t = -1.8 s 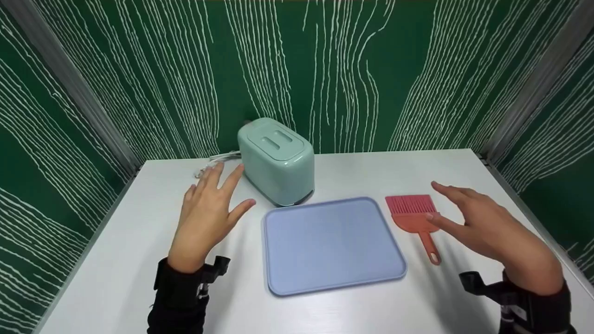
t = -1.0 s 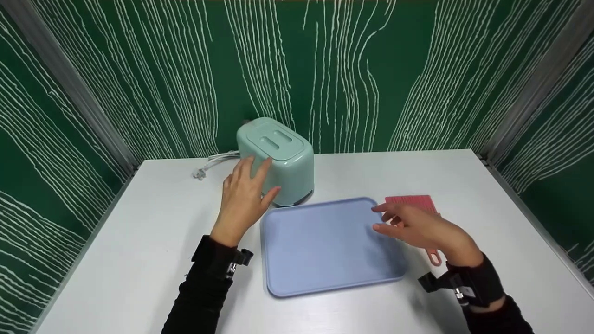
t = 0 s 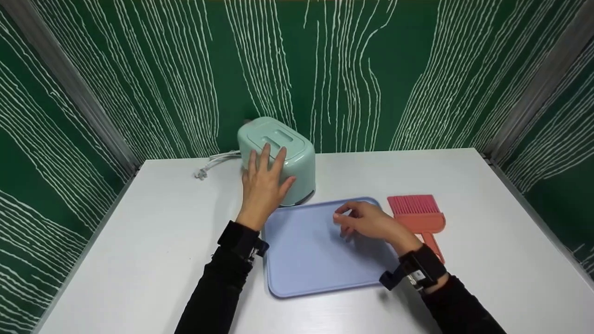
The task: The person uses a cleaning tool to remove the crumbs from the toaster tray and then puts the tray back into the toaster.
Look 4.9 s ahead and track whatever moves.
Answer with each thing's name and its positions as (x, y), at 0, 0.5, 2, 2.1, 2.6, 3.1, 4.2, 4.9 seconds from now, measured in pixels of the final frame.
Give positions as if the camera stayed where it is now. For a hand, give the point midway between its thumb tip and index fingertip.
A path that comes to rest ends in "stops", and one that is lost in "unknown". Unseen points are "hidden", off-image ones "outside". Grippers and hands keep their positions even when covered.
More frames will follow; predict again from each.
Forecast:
right hand: (346, 216) (328, 202) (314, 198) stops

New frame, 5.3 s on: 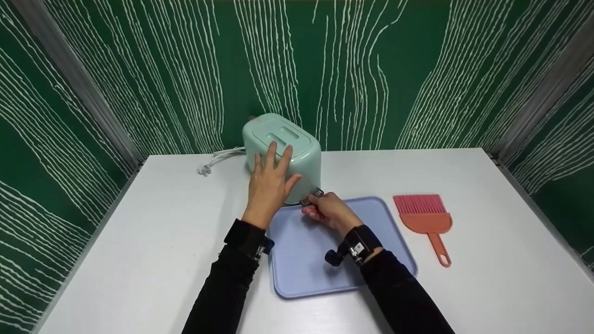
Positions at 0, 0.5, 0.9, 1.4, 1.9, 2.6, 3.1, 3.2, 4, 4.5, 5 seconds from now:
right hand: (319, 198) (321, 199) (324, 201) (327, 203) (329, 206) (335, 201) (334, 201) (335, 202) (337, 203) (339, 204) (343, 205)

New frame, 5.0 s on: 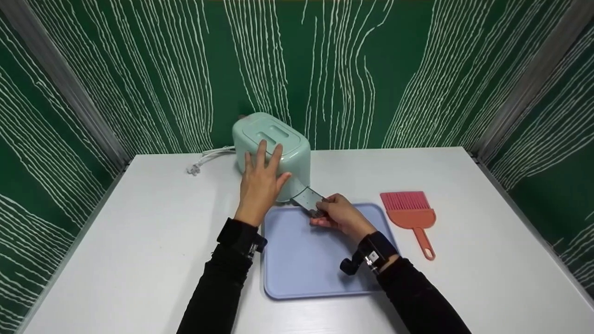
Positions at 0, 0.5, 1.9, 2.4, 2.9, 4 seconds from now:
metal toaster crumb tray: (310, 201) (312, 202) (317, 203) (319, 204) stops
right hand: (332, 202) (335, 203) (344, 205) (345, 207) (348, 209) (353, 211)

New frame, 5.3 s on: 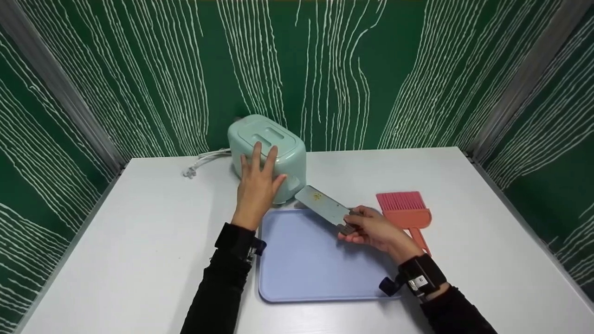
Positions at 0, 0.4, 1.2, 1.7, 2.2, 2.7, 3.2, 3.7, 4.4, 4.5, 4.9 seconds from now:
metal toaster crumb tray: (326, 207) (329, 204) (331, 198) (332, 194) (333, 190) (331, 188) (330, 188) (329, 188) (327, 190) stops
left hand: (293, 160) (293, 160) (292, 160) (296, 163) (309, 173) (325, 186) (340, 196) (351, 202) (352, 200) (352, 200) (348, 196)
right hand: (357, 215) (361, 212) (363, 207) (366, 205) (367, 202) (363, 201) (363, 201) (361, 203) (355, 206) (355, 207) (351, 209)

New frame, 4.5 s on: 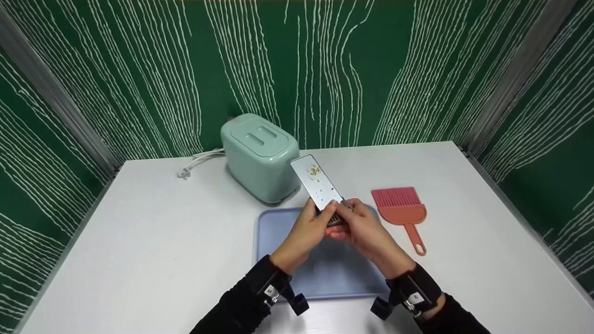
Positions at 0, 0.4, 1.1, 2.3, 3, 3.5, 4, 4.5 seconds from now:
left hand: (346, 197) (342, 193) (339, 193) (332, 195) (329, 198) stops
right hand: (349, 203) (345, 206) (342, 209) (367, 197) (422, 207) (427, 226) (422, 230) (430, 224)

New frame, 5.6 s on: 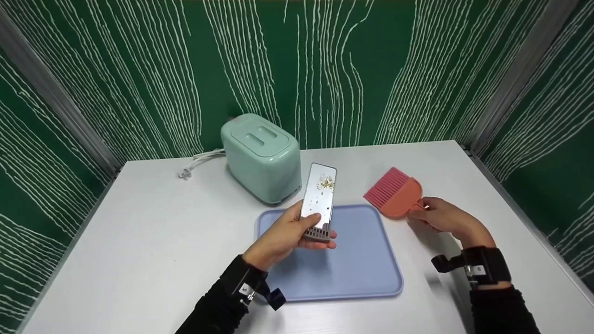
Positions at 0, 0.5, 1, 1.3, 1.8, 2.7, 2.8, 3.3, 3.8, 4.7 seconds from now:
metal toaster crumb tray: (319, 200) (319, 204) (322, 206) (325, 208) (319, 214) (314, 223) (313, 223) (306, 233) (302, 239) (296, 236)
orange brush with pink bristles: (401, 198) (402, 190) (401, 182) (397, 177) (390, 175) (362, 188) (358, 190) (341, 203) (332, 210) (331, 211)
left hand: (332, 204) (331, 208) (332, 212) (334, 215) (326, 217) (320, 224) (319, 228) (318, 231) (320, 228) (317, 225)
right hand: (424, 213) (424, 202) (425, 196) (424, 192) (418, 191) (392, 202) (389, 204) (372, 214) (362, 221) (360, 222)

